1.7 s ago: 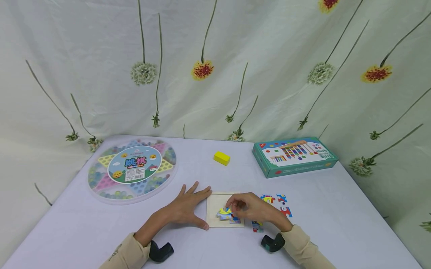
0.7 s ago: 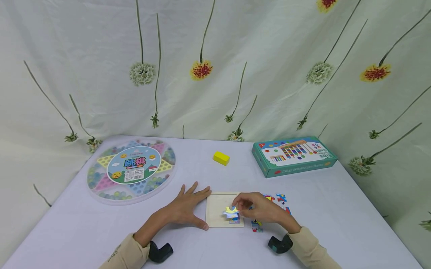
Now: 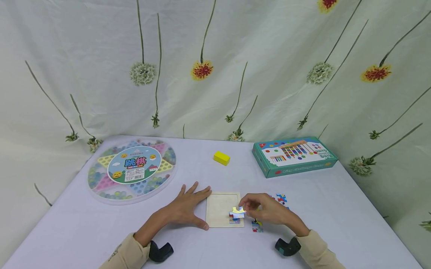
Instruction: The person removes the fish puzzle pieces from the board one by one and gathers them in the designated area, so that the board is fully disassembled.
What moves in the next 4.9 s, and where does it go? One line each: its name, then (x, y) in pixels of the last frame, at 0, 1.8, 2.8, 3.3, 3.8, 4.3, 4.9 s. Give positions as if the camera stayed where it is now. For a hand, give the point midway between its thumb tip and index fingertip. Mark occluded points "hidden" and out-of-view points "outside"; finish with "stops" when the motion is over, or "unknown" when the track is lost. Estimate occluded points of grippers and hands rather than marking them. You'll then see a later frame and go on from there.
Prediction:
yellow and pale blue puzzle piece: (238, 212) (266, 220) (273, 225) stops
right hand: (233, 210) (262, 218) (269, 223) (270, 223) (270, 223) (269, 216) (242, 207)

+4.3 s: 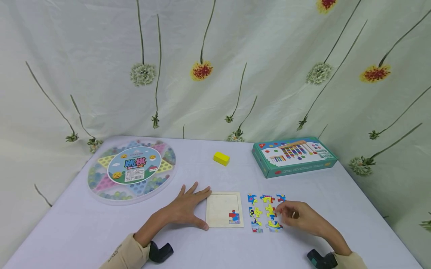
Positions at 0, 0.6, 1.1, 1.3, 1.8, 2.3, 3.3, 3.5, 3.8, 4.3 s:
right hand: (269, 216) (242, 207) (229, 210) (228, 212) (227, 215) stops

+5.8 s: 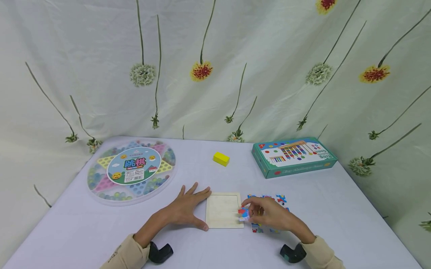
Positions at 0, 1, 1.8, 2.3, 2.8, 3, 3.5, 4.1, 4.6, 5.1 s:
red and blue corner puzzle piece: (244, 214) (255, 214) (266, 215) (272, 217) (278, 219) (281, 219) (287, 223) (291, 226) (291, 227) hidden
right hand: (236, 214) (248, 215) (259, 216) (264, 217) (271, 218) (272, 219) (279, 222) (282, 225) (282, 226) unknown

